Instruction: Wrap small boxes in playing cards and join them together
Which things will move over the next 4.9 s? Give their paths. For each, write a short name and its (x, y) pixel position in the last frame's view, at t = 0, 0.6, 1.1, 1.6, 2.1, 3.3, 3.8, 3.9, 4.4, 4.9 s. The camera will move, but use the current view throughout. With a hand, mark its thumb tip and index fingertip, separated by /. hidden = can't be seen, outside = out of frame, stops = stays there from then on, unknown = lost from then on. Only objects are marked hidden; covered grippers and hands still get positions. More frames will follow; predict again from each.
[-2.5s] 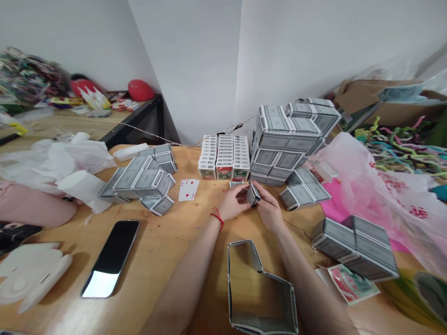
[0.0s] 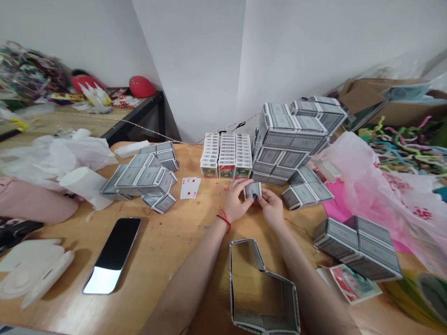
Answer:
folded grey-backed card square: (253, 191) (252, 198) (253, 198) (252, 200) (250, 199) (254, 192) (255, 193) (254, 194) (248, 196) (248, 196)
left hand: (252, 197)/(253, 181) (250, 192)/(251, 196) (252, 192)/(248, 199) (247, 191)/(249, 198) (245, 187)/(247, 198) (254, 194)/(248, 205) (251, 194)/(252, 195) (250, 193)/(253, 191) (247, 188)/(251, 188) (248, 189)/(249, 193)
right hand: (256, 196)/(254, 190) (259, 192)/(256, 204) (257, 193)/(253, 205) (257, 193)/(254, 206) (258, 192)/(255, 206) (259, 191)/(257, 199) (263, 193)/(261, 188) (261, 194)/(260, 189) (255, 195)/(254, 193) (254, 198)/(252, 198)

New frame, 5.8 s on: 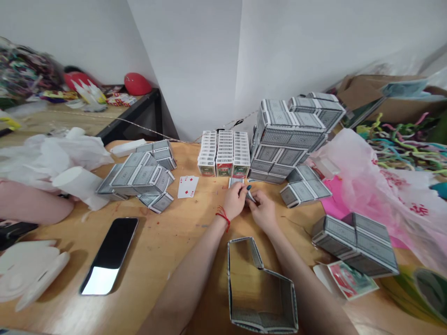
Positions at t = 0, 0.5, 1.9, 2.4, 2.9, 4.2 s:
folded grey-backed card square: (250, 196) (248, 198) (249, 194) (253, 199) (252, 200) (241, 185)
left hand: (247, 189)/(248, 192) (247, 187)/(247, 192) (246, 186)/(245, 194) (253, 192)/(249, 199) (250, 193)/(250, 195) (230, 185)/(228, 193)
right hand: (248, 201)/(249, 202) (242, 205)/(244, 209) (256, 192)/(251, 206) (261, 188)/(255, 197) (259, 189)/(255, 201) (253, 194)/(256, 185)

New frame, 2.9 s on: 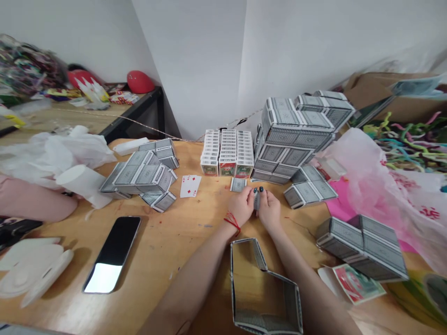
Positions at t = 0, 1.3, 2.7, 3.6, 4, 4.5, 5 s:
folded grey-backed card square: (256, 200) (245, 185) (243, 182) (243, 182) (243, 182) hidden hidden
red diamond playing card: (191, 186) (191, 186) (220, 183) (249, 193) (249, 193) (253, 193) (260, 194)
ace of diamonds playing card: (184, 186) (184, 186) (184, 186) (195, 180) (196, 181) (237, 180) (253, 192)
left hand: (253, 193)/(254, 195) (233, 184)/(231, 192) (224, 185)/(225, 184) (197, 186)/(190, 177) (194, 186)/(185, 175) (236, 194)/(243, 194) (241, 201)/(252, 202)
right hand: (263, 190)/(258, 201) (257, 195)/(259, 185) (260, 190)/(250, 194) (259, 191)/(256, 186) stops

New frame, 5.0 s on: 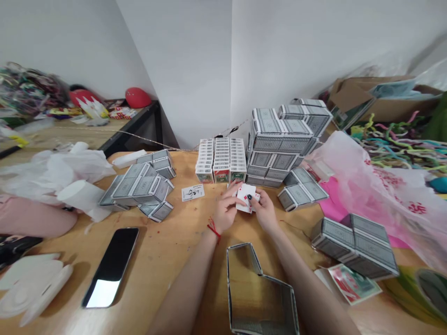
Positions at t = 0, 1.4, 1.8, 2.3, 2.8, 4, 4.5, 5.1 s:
left hand: (236, 207)/(246, 207) (236, 197)/(232, 194) (236, 197)/(232, 194) (235, 198)/(232, 194) (230, 197)/(232, 194) (243, 198)/(239, 200) (239, 195)/(237, 200) (236, 191)/(234, 205)
right hand: (250, 197)/(251, 190) (247, 199)/(246, 196) (246, 199)/(245, 196) (247, 199)/(245, 200) (248, 199)/(246, 198) (249, 199)/(247, 200) (248, 199)/(247, 204) (245, 201)/(247, 209)

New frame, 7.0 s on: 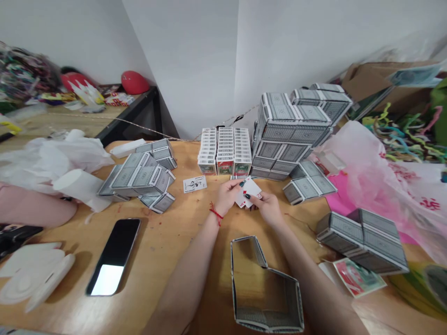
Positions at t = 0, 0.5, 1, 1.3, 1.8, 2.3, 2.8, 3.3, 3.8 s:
red diamond playing card: (254, 197) (265, 192) (265, 192) (259, 195) (255, 197) (259, 195) (263, 192) stops
right hand: (248, 197)/(251, 204) (258, 190)/(258, 195) (258, 190)/(258, 194) (253, 193)/(253, 201) (249, 194)/(252, 204) (253, 192)/(254, 200) (256, 190)/(258, 196) stops

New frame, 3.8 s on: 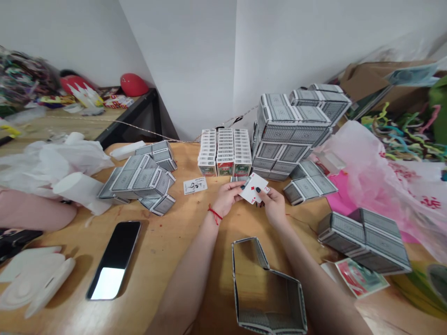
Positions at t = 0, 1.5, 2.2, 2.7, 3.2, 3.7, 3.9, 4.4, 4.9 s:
left hand: (244, 190)/(246, 183) (248, 191)/(250, 186) (245, 189)/(246, 186) (246, 191)/(242, 196) (241, 189)/(241, 193) (254, 195)/(254, 203) (253, 193)/(254, 199) (247, 191)/(250, 195) (249, 194)/(252, 196)
right hand: (258, 190)/(259, 197) (266, 187)/(263, 193) (257, 191)/(255, 196) (255, 192)/(254, 195) (256, 194)/(252, 190) (263, 192)/(261, 190) (262, 191)/(261, 190) (261, 192)/(261, 182) (264, 189)/(262, 185)

